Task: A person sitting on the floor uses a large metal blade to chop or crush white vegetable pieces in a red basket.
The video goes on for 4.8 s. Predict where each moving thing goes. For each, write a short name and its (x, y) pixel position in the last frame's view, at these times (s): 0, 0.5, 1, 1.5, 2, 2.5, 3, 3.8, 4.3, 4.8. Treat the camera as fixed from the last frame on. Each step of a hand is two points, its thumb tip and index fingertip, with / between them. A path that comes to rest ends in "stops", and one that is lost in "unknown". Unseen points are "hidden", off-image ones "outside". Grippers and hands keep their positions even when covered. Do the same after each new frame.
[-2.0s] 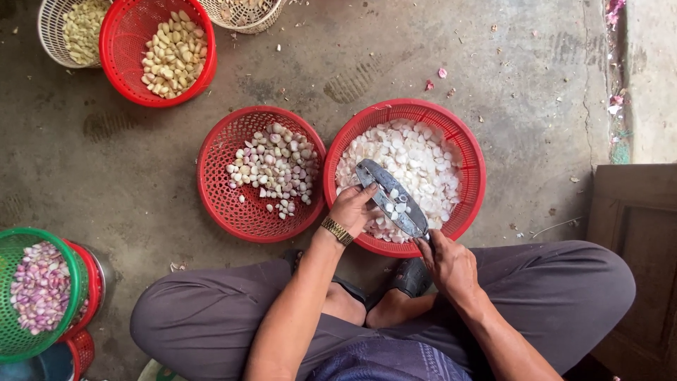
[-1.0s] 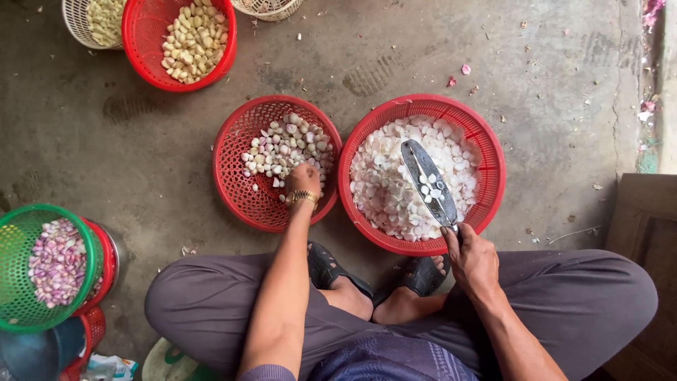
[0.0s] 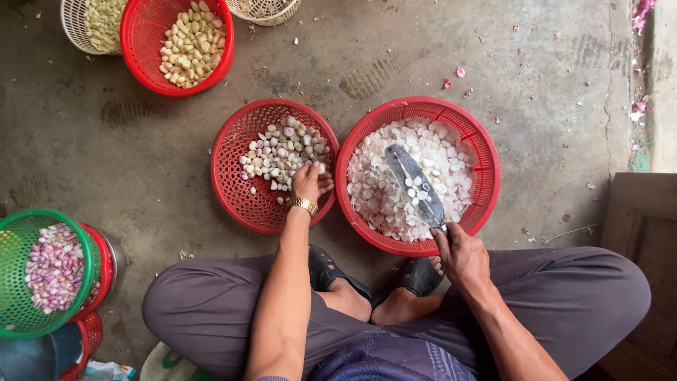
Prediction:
metal slicing knife: (416, 187) (403, 195) (413, 189) (408, 193) (407, 195) (425, 184) (419, 185) (415, 183) (407, 190) (405, 196)
left hand: (316, 163)/(321, 164) (373, 167)/(385, 173) (390, 177)/(395, 184) (390, 175)/(390, 184) (389, 175)/(389, 180) (394, 207)/(395, 191) (303, 190)/(301, 196) (367, 177)/(360, 172) (357, 165)/(371, 171) (385, 170)/(393, 175)

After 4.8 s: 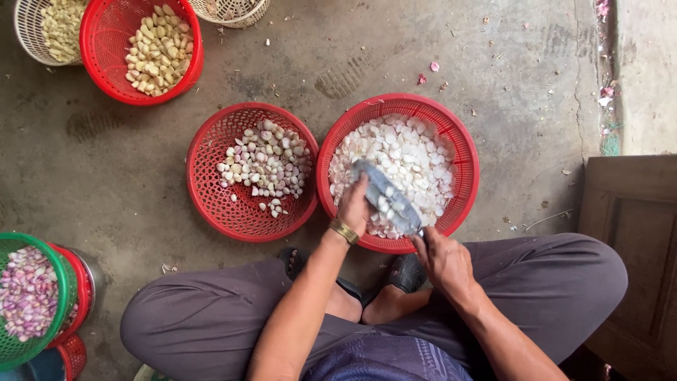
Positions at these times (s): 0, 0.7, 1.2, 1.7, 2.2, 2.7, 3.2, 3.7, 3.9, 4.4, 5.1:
metal slicing knife: (389, 198) (396, 189) (395, 191) (392, 195) (400, 190) (397, 190) (388, 192) (393, 190) (397, 189) (388, 197) (394, 190)
small handful of peeled shallots: hidden hidden hidden hidden hidden (301, 169) (352, 195) (358, 196) (357, 202) (364, 210) (368, 207)
left hand: (367, 174)/(376, 178) (378, 181)/(380, 194) (376, 182)/(376, 195) (374, 189)/(369, 196) (288, 198)/(285, 195) (307, 169)/(307, 164) (355, 188)/(356, 185) (357, 179)/(358, 184) (351, 171)/(362, 179) (367, 177)/(368, 195) (367, 179)/(371, 190)

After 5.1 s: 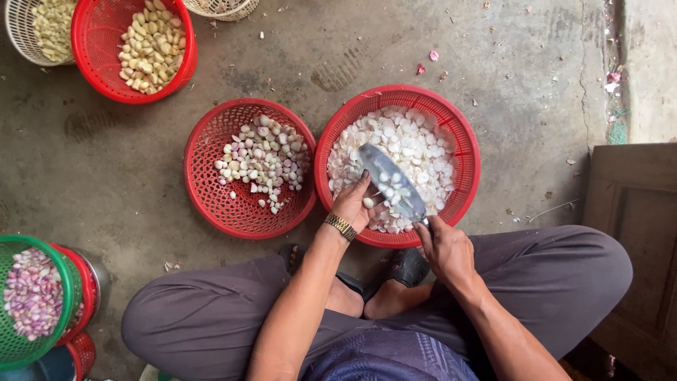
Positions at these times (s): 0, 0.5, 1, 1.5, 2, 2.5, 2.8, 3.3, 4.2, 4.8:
metal slicing knife: (394, 184) (405, 177) (386, 196) (396, 185) (384, 195) (392, 189) (405, 183) (398, 185) (381, 195) (388, 190)
left hand: (366, 174)/(370, 185) (366, 183)/(370, 183) (342, 165)/(355, 174) (373, 174)/(380, 184) (374, 171)/(365, 180) (378, 183)/(369, 191) (385, 197)/(377, 185) (276, 200)/(275, 200) (345, 161)/(354, 168) (358, 167)/(371, 169)

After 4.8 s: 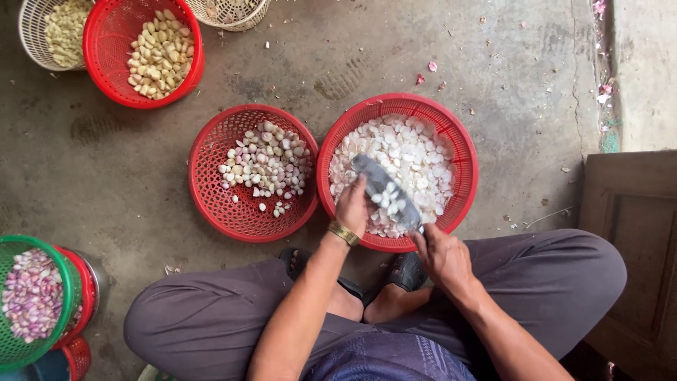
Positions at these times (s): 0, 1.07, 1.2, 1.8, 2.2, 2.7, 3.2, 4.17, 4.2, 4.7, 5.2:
left hand: (361, 170)/(373, 173) (378, 181)/(376, 190) (372, 177)/(366, 190) (378, 190)/(382, 196) (371, 175)/(370, 188) (296, 197)/(296, 195) (337, 171)/(336, 168) (367, 178)/(367, 187) (368, 177)/(368, 189) (371, 171)/(369, 185) (373, 174)/(364, 193)

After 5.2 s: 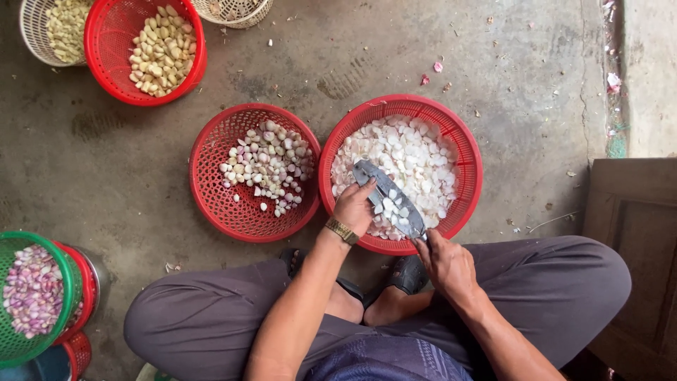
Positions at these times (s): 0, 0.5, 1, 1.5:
metal slicing knife: (390, 200) (409, 186) (408, 191) (393, 197)
left hand: (379, 174)/(369, 193) (397, 202)/(398, 205) (275, 189)/(274, 189) (297, 170)/(293, 164)
right hand: (417, 243)/(427, 242) (427, 230)/(439, 233) (425, 234)/(436, 236) (418, 238)/(428, 241)

